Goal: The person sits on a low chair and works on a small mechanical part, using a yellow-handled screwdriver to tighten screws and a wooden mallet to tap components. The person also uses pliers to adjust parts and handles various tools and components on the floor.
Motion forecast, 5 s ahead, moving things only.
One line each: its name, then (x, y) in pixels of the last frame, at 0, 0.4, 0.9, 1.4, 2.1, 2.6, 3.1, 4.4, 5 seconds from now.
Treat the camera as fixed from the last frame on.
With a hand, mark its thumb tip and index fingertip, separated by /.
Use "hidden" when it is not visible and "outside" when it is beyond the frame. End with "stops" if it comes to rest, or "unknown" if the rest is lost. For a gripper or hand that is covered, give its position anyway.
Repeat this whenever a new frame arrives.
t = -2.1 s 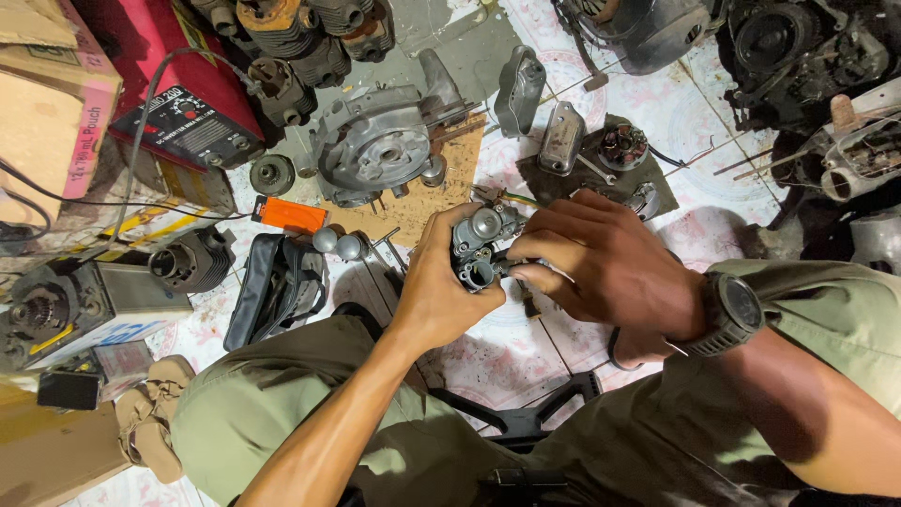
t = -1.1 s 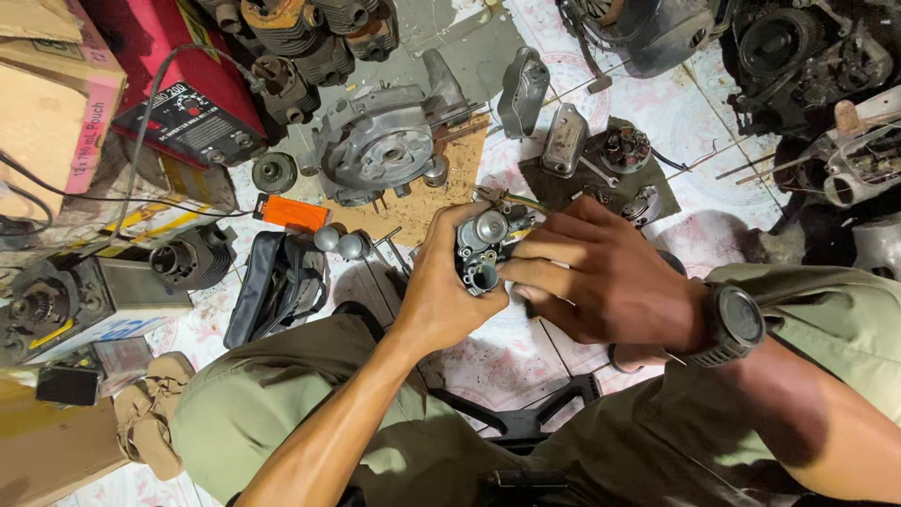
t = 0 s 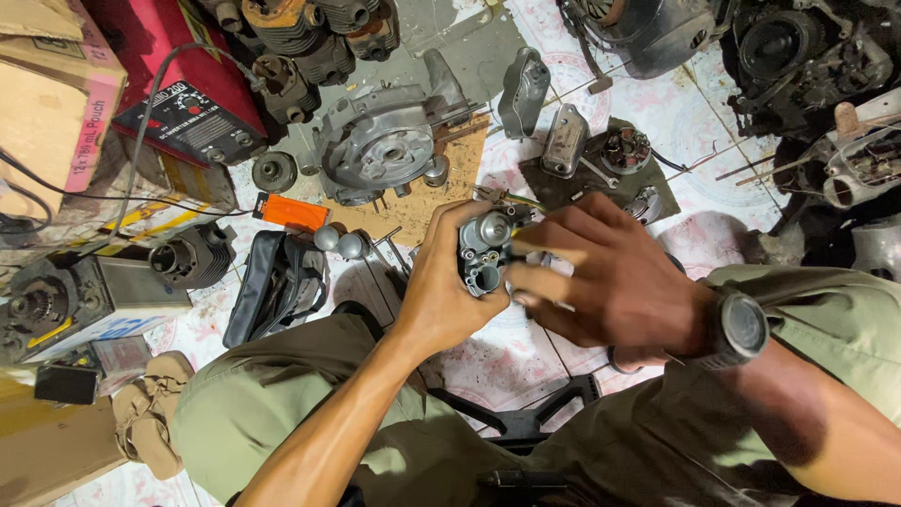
left hand: (503, 283)/(484, 205) (501, 282)/(492, 231) (503, 283)/(486, 202) (492, 279)/(483, 205) (490, 277)/(482, 205) (491, 277)/(483, 204) (493, 279)/(487, 206) (508, 287)/(500, 210) (517, 288)/(500, 209)
right hand: (518, 302)/(510, 277) (543, 302)/(496, 291) (548, 289)/(501, 255) (529, 308)/(509, 285) (515, 291)/(540, 280) (516, 297)/(519, 277) (513, 296)/(538, 288) (515, 313)/(532, 298) (513, 309)/(551, 304)

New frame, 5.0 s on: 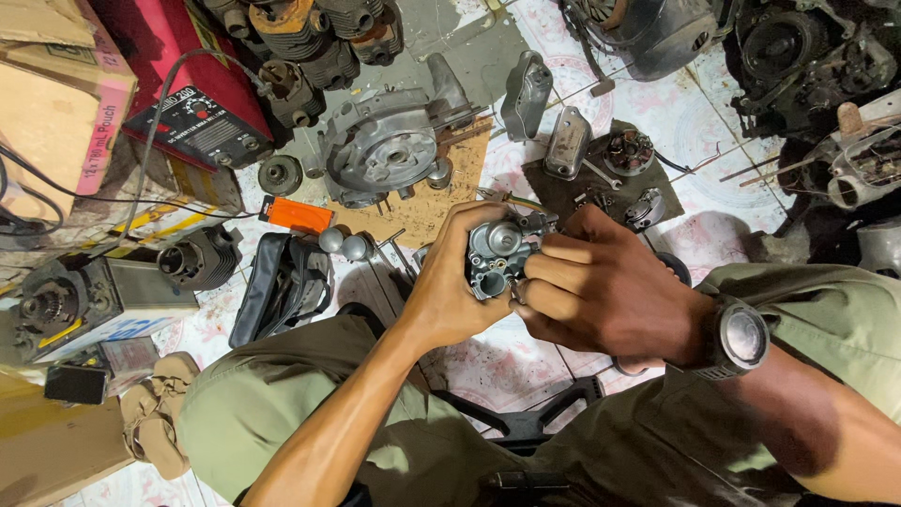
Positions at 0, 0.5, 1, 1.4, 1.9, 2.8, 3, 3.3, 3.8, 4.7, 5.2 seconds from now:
right hand: (512, 307)/(550, 303) (512, 303)/(519, 284) (507, 280)/(547, 291) (518, 280)/(524, 287) (514, 277)/(547, 289) (505, 287)/(549, 283) (516, 293)/(532, 290) (516, 283)/(546, 291) (518, 289)/(519, 285) (516, 288)/(542, 293) (517, 292)/(508, 279)

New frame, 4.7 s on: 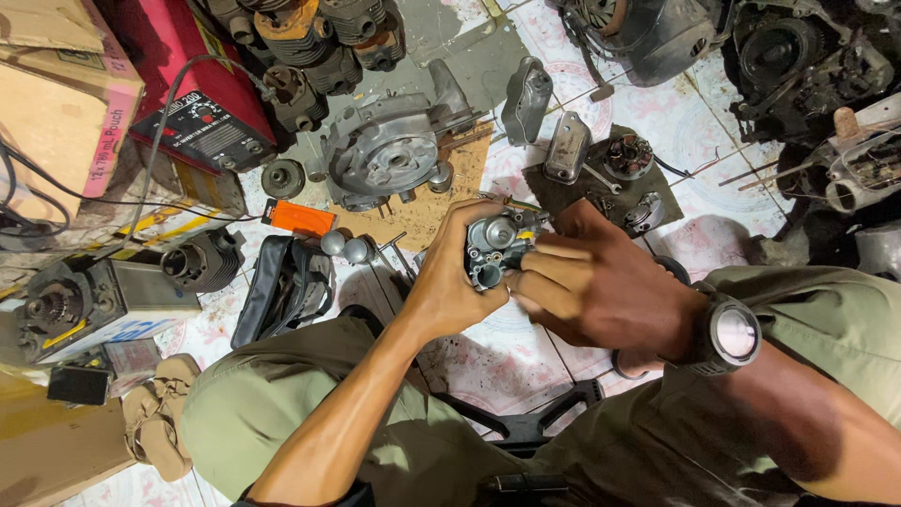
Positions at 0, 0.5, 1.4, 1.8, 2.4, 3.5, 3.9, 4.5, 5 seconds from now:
left hand: (502, 277)/(496, 208) (505, 280)/(498, 209) (507, 280)/(499, 210) (498, 281)/(499, 210) (524, 291)/(499, 210) (527, 296)/(502, 213) (500, 279)/(499, 209) stops
right hand: (513, 287)/(539, 293) (515, 291)/(506, 279) (520, 292)/(535, 297) (506, 299)/(505, 275) (503, 285)/(545, 290) (516, 282)/(546, 291) (509, 289)/(540, 294) stops

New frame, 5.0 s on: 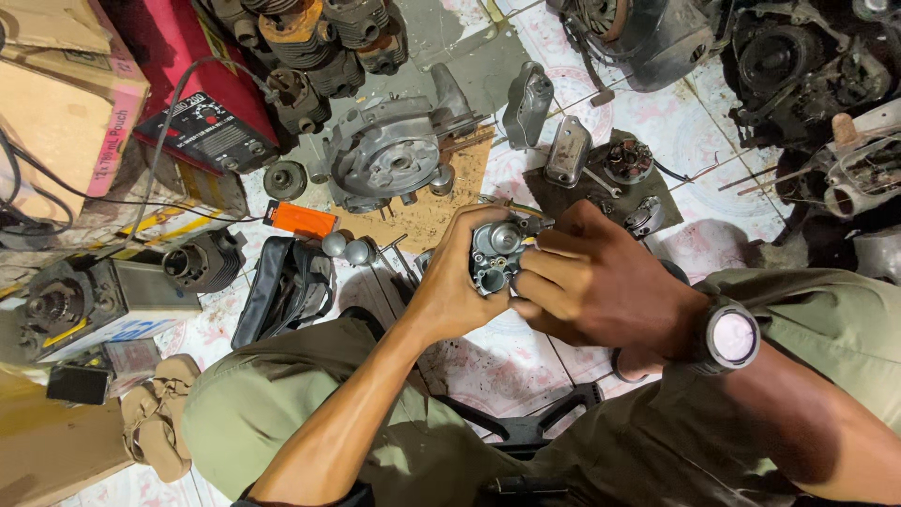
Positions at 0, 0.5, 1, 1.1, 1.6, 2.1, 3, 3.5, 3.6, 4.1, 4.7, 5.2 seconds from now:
left hand: (504, 282)/(501, 213) (524, 293)/(507, 213) (517, 285)/(505, 214) (520, 286)/(505, 214) (510, 284)/(503, 215) (505, 287)/(503, 215) (509, 284)/(504, 215) (511, 289)/(505, 216) (516, 288)/(506, 215) (495, 290)/(503, 217) (500, 296)/(506, 220) (498, 297)/(507, 220)

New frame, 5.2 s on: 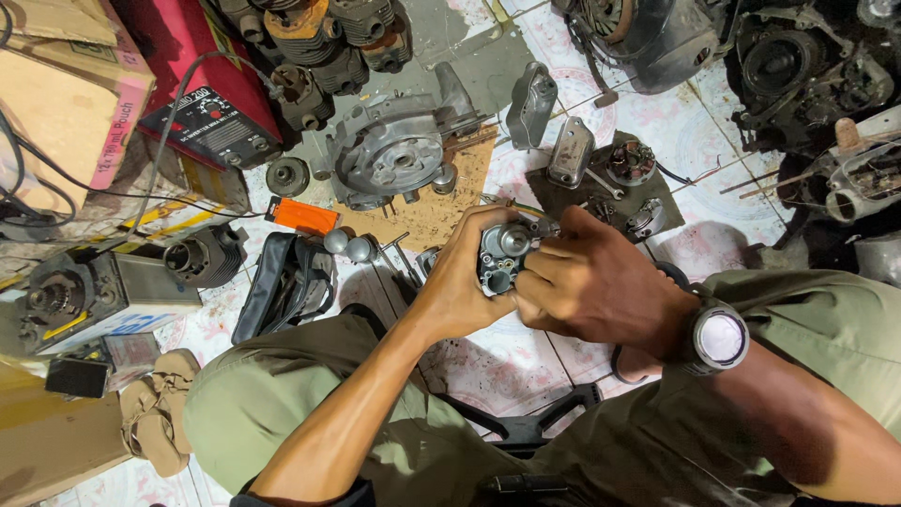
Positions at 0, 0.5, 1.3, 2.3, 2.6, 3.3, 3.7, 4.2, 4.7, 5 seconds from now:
small grey metal carburetor: (504, 256) (502, 257) (501, 255) (500, 256) (502, 256) (501, 255) (500, 254) (499, 255) (499, 253) (487, 243)
left hand: (500, 296)/(511, 219) (501, 290)/(510, 215) (499, 288)/(509, 215) (504, 292)/(511, 217) (510, 292)/(513, 218) (504, 291)/(510, 216) (503, 290)/(508, 216) (503, 293)/(509, 216) (499, 287)/(504, 212) (486, 276)/(482, 207)
right hand: (523, 287)/(550, 295) (519, 287)/(546, 293) (519, 285)/(547, 293) (521, 284)/(544, 296) (518, 289)/(543, 298) (521, 284)/(548, 296) (516, 289)/(543, 298) (515, 288)/(540, 294) (509, 288)/(544, 281) (533, 270)/(558, 256)

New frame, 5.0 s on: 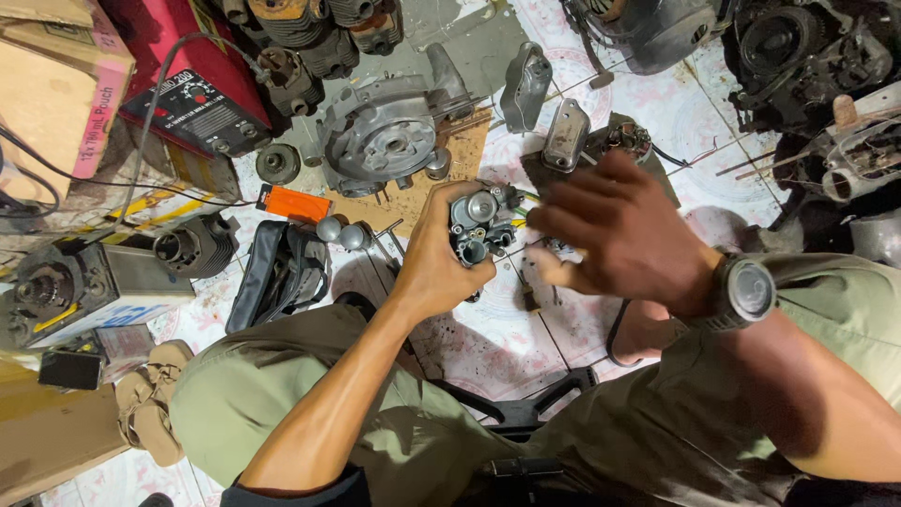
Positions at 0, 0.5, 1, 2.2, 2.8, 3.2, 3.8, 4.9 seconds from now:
small grey metal carburetor: (480, 225) (495, 229) (508, 208) (551, 192) (539, 192) (545, 186) (553, 193) (538, 206)
left hand: (480, 258)/(474, 188) (498, 263)/(494, 191) (519, 241)/(501, 177) (558, 218)/(537, 164) (543, 219)/(523, 164) (550, 213)/(534, 160) (561, 214)/(542, 171) (544, 230)/(524, 182)
right hand: (527, 251)/(553, 237) (516, 252)/(536, 257) (645, 169)/(644, 158) (629, 205)/(626, 197) (599, 192)/(598, 185) (585, 191)/(586, 183) (603, 203)/(602, 199) (606, 186)/(607, 187)

